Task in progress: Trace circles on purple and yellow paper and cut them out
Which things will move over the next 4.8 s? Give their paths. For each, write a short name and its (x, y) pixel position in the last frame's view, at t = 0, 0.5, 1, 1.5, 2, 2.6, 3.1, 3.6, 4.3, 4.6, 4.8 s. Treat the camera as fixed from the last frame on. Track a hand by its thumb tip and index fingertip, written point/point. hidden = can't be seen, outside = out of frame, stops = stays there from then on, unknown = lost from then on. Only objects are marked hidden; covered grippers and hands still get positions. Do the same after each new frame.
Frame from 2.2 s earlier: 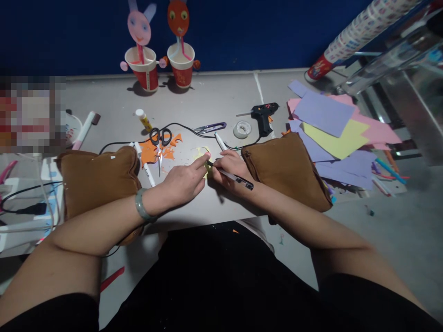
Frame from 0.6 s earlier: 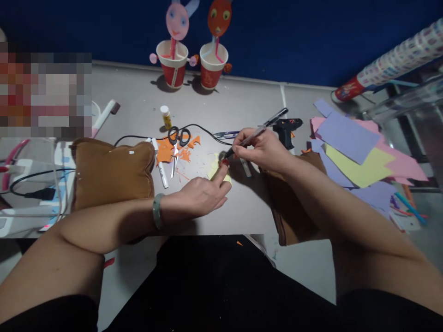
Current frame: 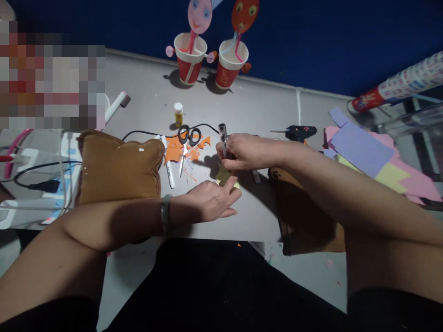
black pen: (224, 141) (219, 143) (230, 132) (245, 131) (254, 135) (277, 154) (273, 179) (262, 193) (281, 205) (251, 166) (251, 162)
small red cap: hidden hidden (233, 168) (233, 168) (233, 167) (234, 166) (235, 167) (236, 166) (236, 167) (236, 166) (241, 160)
left hand: (236, 212)/(230, 193) (236, 213)/(231, 194) (235, 215)/(231, 193) (235, 215)/(231, 193) (234, 215)/(230, 192) (225, 201)/(228, 191) (219, 188)/(232, 167) (219, 186)/(232, 167) (220, 185)/(235, 167) (218, 176)/(226, 159) (217, 174)/(225, 160)
right hand: (221, 166)/(231, 164) (224, 165)/(233, 166) (224, 157)/(232, 158) (233, 153)/(235, 154) (237, 153)/(240, 153) (248, 158)/(252, 162) (250, 172)/(252, 177) (241, 180)/(243, 188) (257, 182)/(251, 179) (234, 171)/(234, 161) (237, 163)/(238, 156)

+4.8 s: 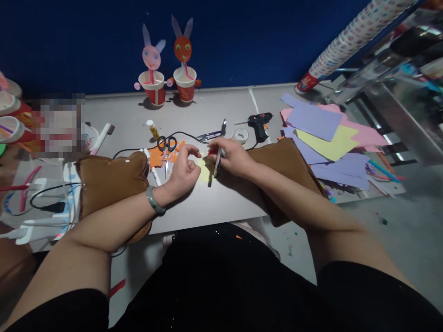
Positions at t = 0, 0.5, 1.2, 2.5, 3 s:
black pen: (219, 151) (254, 107) (242, 121) (239, 127) (237, 127)
small red cap: (211, 152) (233, 117) (234, 122) (226, 132) (225, 134)
small yellow paper piece: (204, 170) (204, 170) (204, 170) (204, 170) (199, 152)
left hand: (195, 168)/(197, 154) (196, 169)/(201, 161) (214, 199)/(211, 200) (210, 185)/(207, 188) (212, 184)/(206, 179)
right hand: (209, 155)/(208, 149) (230, 109)/(239, 106) (229, 126)/(231, 120) (225, 130)/(227, 126) (223, 132)/(226, 128)

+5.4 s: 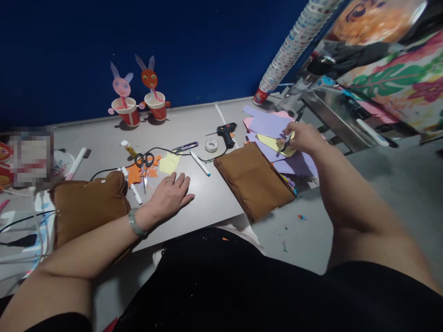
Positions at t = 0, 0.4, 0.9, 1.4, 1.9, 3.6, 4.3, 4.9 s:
black pen: (290, 136) (280, 133) (284, 131) (230, 198) (221, 192) (204, 150) (193, 168) (193, 170)
small red cap: hidden hidden hidden hidden hidden (189, 152) (191, 167) (190, 166)
purple paper sheet: (269, 125) (267, 122) (268, 123) (207, 167) (192, 193) hidden (199, 190) (200, 190)
left hand: (192, 194)/(187, 181) (192, 194)/(187, 183) (192, 194)/(186, 181) (193, 198)/(200, 187) (194, 205)/(192, 208) unknown
right hand: (278, 141)/(283, 134) (278, 142)/(277, 137) (278, 135)/(278, 131) (219, 197)/(219, 201) (204, 195)/(211, 196) (189, 158)/(197, 151) (191, 174)/(190, 169) (188, 176)/(189, 170)

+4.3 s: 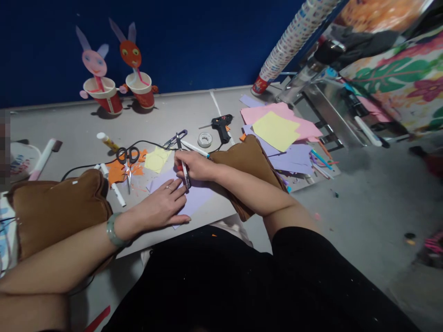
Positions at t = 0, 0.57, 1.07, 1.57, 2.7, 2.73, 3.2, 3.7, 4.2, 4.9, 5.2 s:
black pen: (183, 165) (183, 167) (260, 145) (311, 157) (196, 191) (192, 192) (203, 181) (220, 194) (186, 159) (205, 141) (204, 143)
small red cap: (179, 169) (178, 167) (179, 180) (179, 180) (179, 180) (179, 180) (179, 180) (179, 180) (172, 169) (183, 153) (183, 154)
purple paper sheet: (188, 192) (189, 192) (187, 190) (185, 190) (167, 225) (167, 225) (167, 225) (167, 225) (167, 225) (174, 174) (172, 173)
purple paper sheet: (292, 160) (292, 160) (292, 160) (293, 159) (181, 183) (174, 179) (164, 182) (182, 210) (184, 207) (184, 197) (183, 196)
left hand: (190, 218)/(183, 201) (186, 207)/(182, 195) (186, 208)/(180, 197) (186, 207)/(180, 197) (180, 189)/(189, 173) (180, 187)/(188, 174) (140, 153)/(174, 164) (180, 200)/(182, 197) (180, 191)/(174, 196) (171, 183)/(175, 167) (170, 182)/(175, 167)
right hand: (181, 172)/(180, 167) (177, 173)/(179, 168) (242, 147)/(245, 145) (304, 165)/(305, 162) (195, 202)/(193, 207) (193, 202)/(191, 207) (198, 187)/(196, 192) (202, 205)/(208, 196) (179, 166)/(181, 162) (186, 149)/(193, 138) (184, 151)/(192, 144)

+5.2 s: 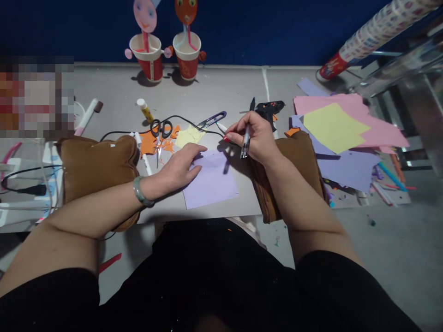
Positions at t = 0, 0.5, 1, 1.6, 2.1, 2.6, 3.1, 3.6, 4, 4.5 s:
black pen: (248, 129) (247, 131) (252, 128) (250, 129) (248, 131) (258, 135) (235, 148) (230, 148) (234, 144) (226, 151)
small red cap: (227, 136) (227, 137) (231, 136) (231, 141) (231, 143) (238, 149) (231, 155) (233, 152) (234, 146) (226, 150)
purple paper sheet: (213, 156) (210, 156) (215, 185) (222, 227) (222, 225) (218, 230) (219, 223) (232, 212) hidden hidden
purple paper sheet: (210, 183) (216, 182) (218, 187) (221, 187) (217, 184) (212, 185) (211, 179) (219, 178) stops
left hand: (198, 165)/(206, 151) (210, 202)/(218, 179) (210, 208)/(217, 188) (216, 202)/(212, 179) (204, 172)/(204, 154) (197, 169)/(191, 172) (193, 168)/(192, 163) (215, 203)/(214, 181) (215, 203)/(217, 183) (213, 195)/(222, 184)
right hand: (223, 134)/(232, 128) (223, 136)/(232, 131) (227, 130)/(231, 118) (226, 131)/(232, 124) (227, 132)/(233, 129) (229, 138)/(232, 131) (225, 156)/(220, 152) (226, 151)/(218, 151) (224, 150)/(217, 146) (218, 157)/(207, 150)

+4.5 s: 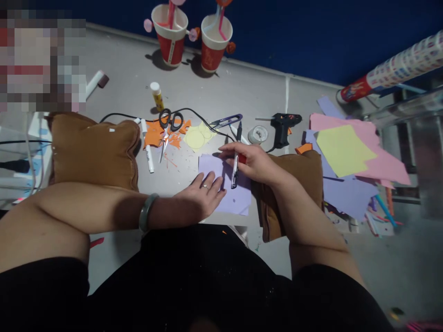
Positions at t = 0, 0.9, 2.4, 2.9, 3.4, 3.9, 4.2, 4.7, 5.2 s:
black pen: (237, 157) (240, 158) (224, 160) (222, 159) (229, 153) (226, 156) (239, 150) (257, 148) (220, 164)
small red cap: (241, 159) (237, 158) (216, 160) (212, 159) (213, 154) (211, 162) (220, 152) (236, 142) (208, 166)
purple paper sheet: (226, 185) (227, 188) (228, 190) (228, 192) (228, 191) (228, 193) (225, 186) (226, 184) (227, 196)
right hand: (226, 161)/(217, 152) (226, 166)/(222, 152) (212, 165)/(210, 158) (211, 165)/(205, 156) (212, 159)/(214, 154) (206, 169)/(217, 161) (216, 156)/(231, 150) (232, 144)/(250, 138) (206, 172)/(213, 166)

